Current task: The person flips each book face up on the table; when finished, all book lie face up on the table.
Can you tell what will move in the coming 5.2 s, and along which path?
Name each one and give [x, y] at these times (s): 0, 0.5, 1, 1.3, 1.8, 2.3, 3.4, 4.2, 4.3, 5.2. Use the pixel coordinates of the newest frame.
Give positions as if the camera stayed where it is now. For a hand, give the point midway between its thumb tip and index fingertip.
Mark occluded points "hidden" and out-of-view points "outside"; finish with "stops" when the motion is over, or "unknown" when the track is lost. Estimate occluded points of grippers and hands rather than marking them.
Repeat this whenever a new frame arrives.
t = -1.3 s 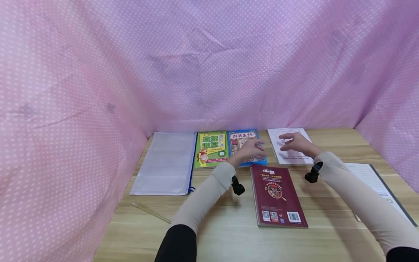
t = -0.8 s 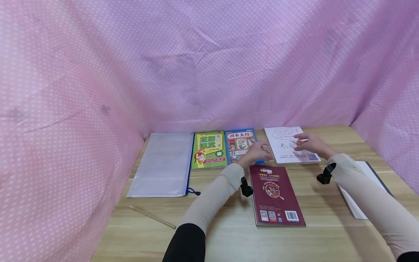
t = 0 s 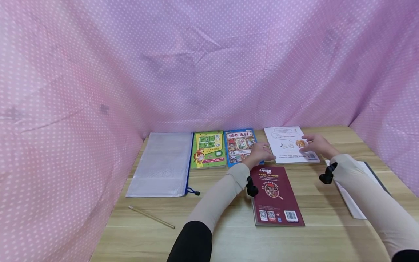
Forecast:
white book with orange cartoon cat: [291, 144] [291, 144] [291, 144] [291, 145] [290, 145] [290, 144] [290, 143] [291, 142] [291, 141] [289, 136]
right hand: [303, 145] [305, 145] [306, 144] [306, 145] [306, 145] [305, 145] [306, 141] [312, 137] [311, 136] [306, 125]

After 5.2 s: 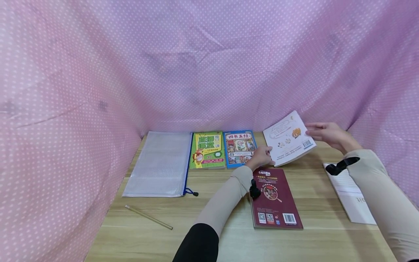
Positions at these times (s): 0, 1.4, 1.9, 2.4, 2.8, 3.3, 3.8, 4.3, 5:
white book with orange cartoon cat: [289, 138] [283, 136] [280, 136] [275, 136] [270, 137] [266, 137] [264, 138] [262, 140] [262, 142]
left hand: [274, 155] [276, 152] [283, 128] [282, 126] [273, 125] [266, 127] [262, 128] [254, 132] [250, 137]
right hand: [307, 128] [292, 123] [288, 123] [281, 126] [276, 128] [271, 133] [268, 142] [266, 147] [269, 148]

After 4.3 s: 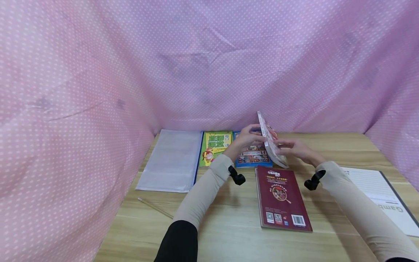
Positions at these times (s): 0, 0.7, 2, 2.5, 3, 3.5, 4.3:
white book with orange cartoon cat: [272, 140] [273, 143] [283, 146] [286, 147] [288, 147] [291, 148] [293, 149]
left hand: [264, 132] [260, 137] [267, 146] [270, 147] [272, 148] [275, 150] [276, 153]
right hand: [276, 148] [279, 149] [293, 153] [297, 153] [299, 153] [304, 153] [306, 154]

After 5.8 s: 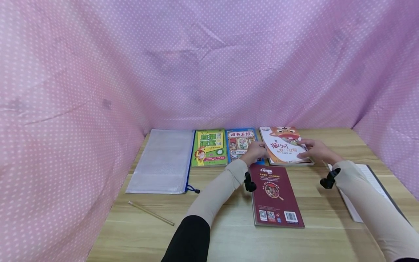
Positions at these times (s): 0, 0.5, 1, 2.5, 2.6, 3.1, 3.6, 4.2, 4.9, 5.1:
left hand: [268, 150] [270, 153] [268, 149] [247, 177] [247, 180] [250, 191] [253, 195] stops
right hand: [298, 149] [298, 150] [298, 150] [286, 167] [287, 168] [285, 172] stops

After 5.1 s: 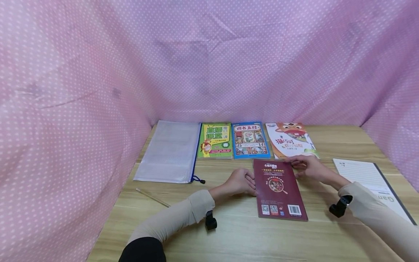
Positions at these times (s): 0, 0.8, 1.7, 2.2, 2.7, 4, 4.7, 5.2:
maroon detective book: [279, 188] [279, 186] [279, 185] [278, 184] [277, 183] [270, 180] [260, 178] [261, 180]
left hand: [256, 189] [256, 189] [255, 191] [255, 190] [255, 191] [256, 189] [257, 174] [255, 160]
right hand: [290, 168] [292, 160] [287, 154] [284, 153] [280, 151] [270, 146] [259, 144] [256, 146]

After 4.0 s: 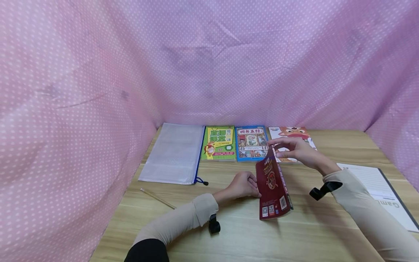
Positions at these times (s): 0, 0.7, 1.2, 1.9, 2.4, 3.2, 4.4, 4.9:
maroon detective book: [272, 183] [262, 180] [263, 182] [254, 184] stops
left hand: [259, 191] [259, 177] [257, 163] [248, 165] [247, 171] [246, 171] [240, 173] [237, 170]
right hand: [272, 149] [262, 146] [258, 149] [255, 157] [256, 165] [259, 166] stops

